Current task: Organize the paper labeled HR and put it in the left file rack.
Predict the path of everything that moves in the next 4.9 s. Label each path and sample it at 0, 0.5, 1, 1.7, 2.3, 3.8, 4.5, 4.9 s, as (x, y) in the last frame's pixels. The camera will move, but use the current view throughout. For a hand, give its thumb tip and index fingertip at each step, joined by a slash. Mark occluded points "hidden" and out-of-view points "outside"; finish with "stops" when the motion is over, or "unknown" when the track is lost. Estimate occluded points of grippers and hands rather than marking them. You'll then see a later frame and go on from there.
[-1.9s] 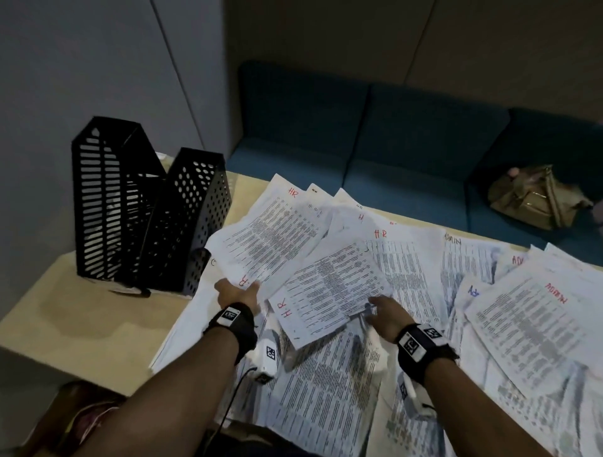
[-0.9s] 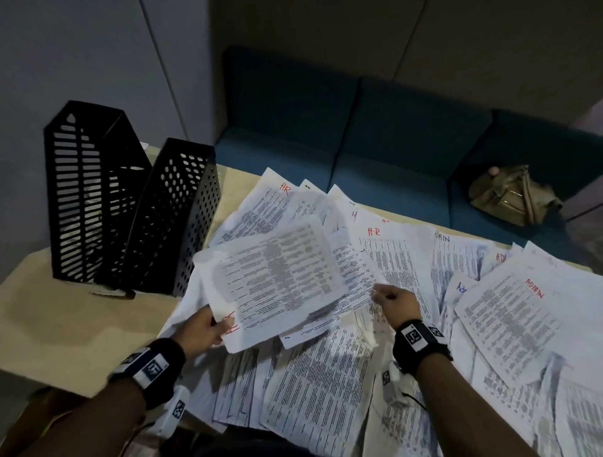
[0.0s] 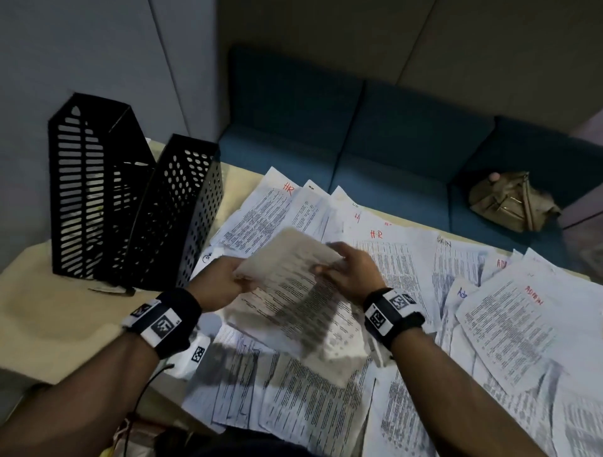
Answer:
stack of HR papers: (297, 303) (302, 327) (285, 330) (285, 330) (287, 333) (285, 332) (279, 322) (256, 336)
bunch of HR sheets: (396, 269) (396, 269) (396, 269) (386, 283) (370, 286) (355, 300) (388, 264) (314, 303)
left hand: (257, 285)/(261, 279) (279, 286)/(283, 282) (260, 303)/(253, 292) (248, 306)/(247, 301) (244, 308)/(247, 303) (244, 308)/(247, 304) (239, 300)/(239, 304) (253, 287)/(251, 300)
right hand: (314, 267)/(324, 253) (332, 271)/(347, 260) (405, 298)/(430, 289) (430, 306)/(430, 290) (402, 304)/(403, 306) (377, 317)/(404, 296) (411, 283)/(410, 278) (345, 307)/(341, 306)

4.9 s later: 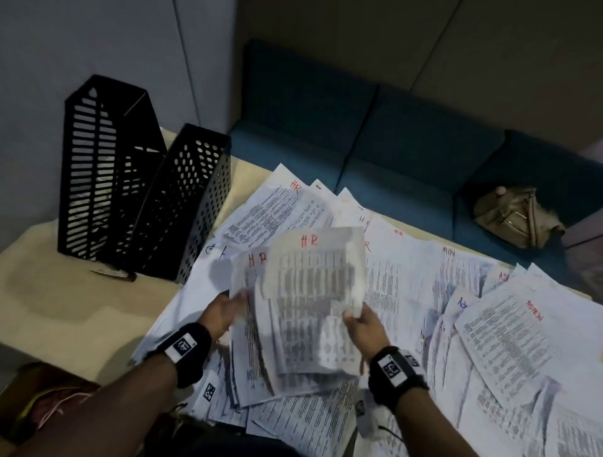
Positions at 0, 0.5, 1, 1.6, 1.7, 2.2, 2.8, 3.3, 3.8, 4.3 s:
stack of HR papers: (254, 330) (274, 337) (265, 357) (272, 357) (273, 358) (273, 358) (274, 325) (282, 333) (281, 346) (277, 351)
bunch of HR sheets: (388, 287) (388, 287) (388, 287) (369, 287) (376, 281) (381, 272) (358, 274) hidden hidden hidden
left hand: (255, 281)/(251, 294) (250, 312)/(250, 311) (276, 301)/(284, 291) (254, 317)/(256, 307) (253, 319)/(255, 303) (252, 319)/(253, 301) (248, 294)/(244, 290) (268, 297)/(252, 279) (264, 327)/(261, 304) (274, 297)/(275, 264)
right hand: (344, 308)/(341, 307) (328, 271)/(359, 245) (289, 296)/(289, 281) (399, 310)/(405, 307) (406, 303)/(410, 308) (411, 278)/(426, 271) (389, 278)/(388, 281) (322, 325)/(323, 315) (324, 291)/(341, 270) (297, 297)/(303, 263)

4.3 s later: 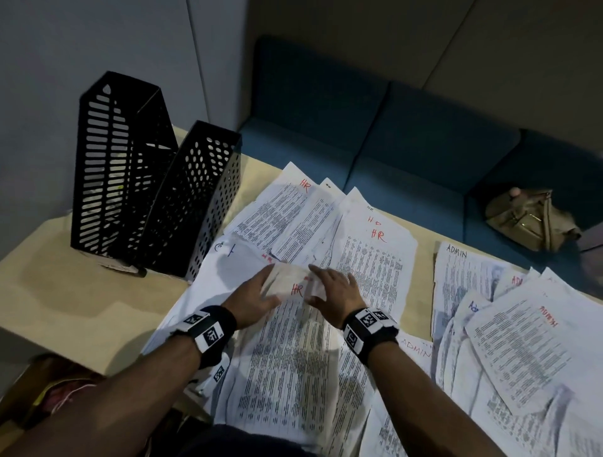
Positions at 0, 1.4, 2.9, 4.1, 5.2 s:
stack of HR papers: (285, 351) (287, 367) (285, 368) (289, 356) (294, 353)
sheets with dark H.R. label: (351, 400) (327, 324) (322, 323) hidden hidden
left hand: (283, 297)/(284, 263) (268, 347)/(277, 336) (262, 347)/(274, 339) (275, 314)/(278, 303) (291, 301)/(290, 263)
right hand: (305, 296)/(311, 262) (356, 319)/(344, 312) (356, 327)/(348, 314) (319, 293)/(333, 286) (333, 294)/(338, 270)

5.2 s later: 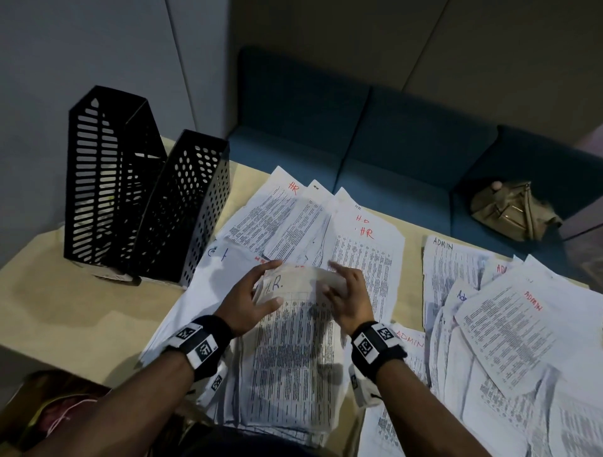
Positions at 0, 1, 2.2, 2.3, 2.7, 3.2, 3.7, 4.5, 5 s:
stack of HR papers: (290, 349) (288, 373) (288, 360) (289, 359) (268, 367) (297, 343) (299, 373) (296, 372) (257, 354)
sheets with red H-R label: hidden (303, 306) (404, 229) (415, 211) (333, 305) hidden hidden hidden hidden
left hand: (284, 297)/(281, 261) (258, 344)/(265, 333) (246, 313)/(253, 307) (246, 310)/(251, 306) (256, 308)/(263, 310) (284, 301)/(270, 285) (293, 316)/(295, 317) (273, 358)/(280, 332) (232, 327)/(227, 299)
right hand: (325, 291)/(328, 266) (342, 306)/(356, 295) (452, 190)/(458, 183) (485, 161)/(487, 155) (370, 250)/(375, 254) (318, 296)/(334, 283) (286, 296)/(290, 278) (349, 332)/(347, 331) (313, 307)/(304, 309)

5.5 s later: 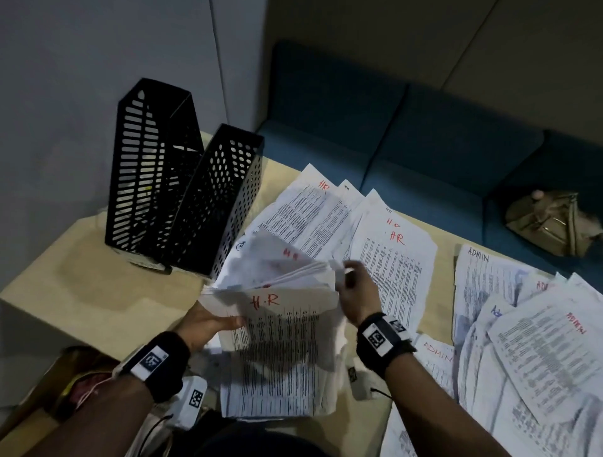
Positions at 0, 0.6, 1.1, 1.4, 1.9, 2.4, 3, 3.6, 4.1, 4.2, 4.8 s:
stack of HR papers: (278, 351) (290, 341) (308, 351) (313, 356) (315, 362) (323, 344) (360, 331) (367, 332) (363, 333) (362, 332) (360, 337)
sheets with small red HR label: (278, 264) (401, 266) hidden hidden hidden hidden hidden hidden hidden hidden hidden
sheets with blue H.R. label: (224, 305) (224, 305) (224, 305) (224, 305) (224, 305) (224, 305) (262, 329) (264, 334) (262, 332) (262, 332) (272, 298)
left hand: (247, 321)/(244, 295) (268, 287)/(264, 284) (298, 297)/(283, 287) (299, 324)/(297, 296) (309, 308)/(316, 301) (280, 281)/(281, 262) (249, 325)/(219, 286) (245, 327)/(245, 300) (252, 329)/(240, 299) (249, 328)/(242, 306) (237, 299)/(239, 292)
right hand: (335, 275)/(340, 268) (465, 189)/(469, 177) (356, 291)/(365, 287) (348, 285)/(372, 268) (344, 293)/(353, 273) (357, 319)/(363, 328) (394, 322)/(399, 332) (404, 330)/(406, 338) (398, 328)/(401, 338) stops

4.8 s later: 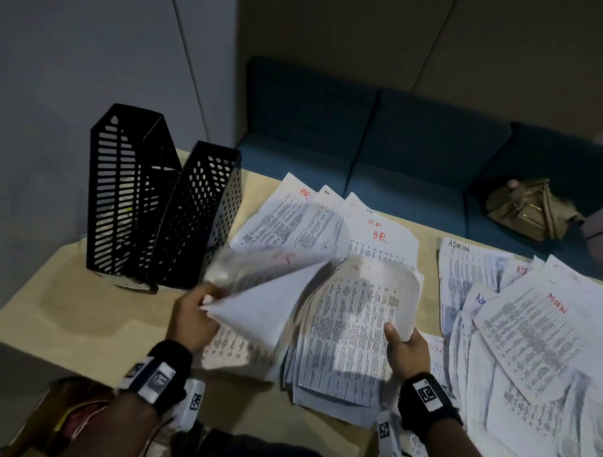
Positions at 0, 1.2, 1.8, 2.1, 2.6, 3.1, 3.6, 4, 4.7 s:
stack of HR papers: (351, 337) (298, 355) (294, 360) (298, 362) (269, 346) (258, 343) (288, 343) (292, 340) (283, 353)
bunch of HR sheets: (380, 240) (380, 240) (380, 240) (376, 258) (366, 251) (309, 285) hidden hidden hidden
left hand: (224, 311)/(225, 303) (286, 295)/(286, 257) (283, 303)/(291, 270) (277, 329)/(279, 321) (239, 324)/(232, 313) (250, 309)/(245, 311) (268, 314)/(256, 314) (267, 308)/(258, 292) (262, 321)/(252, 294)
right hand: (386, 325)/(391, 332) (339, 306)/(361, 278) (337, 282)/(336, 289) (387, 297)/(405, 289) (398, 272)/(401, 272) (349, 301)/(360, 297) (331, 290)/(355, 272) (319, 301)/(347, 260) (307, 293)/(312, 263)

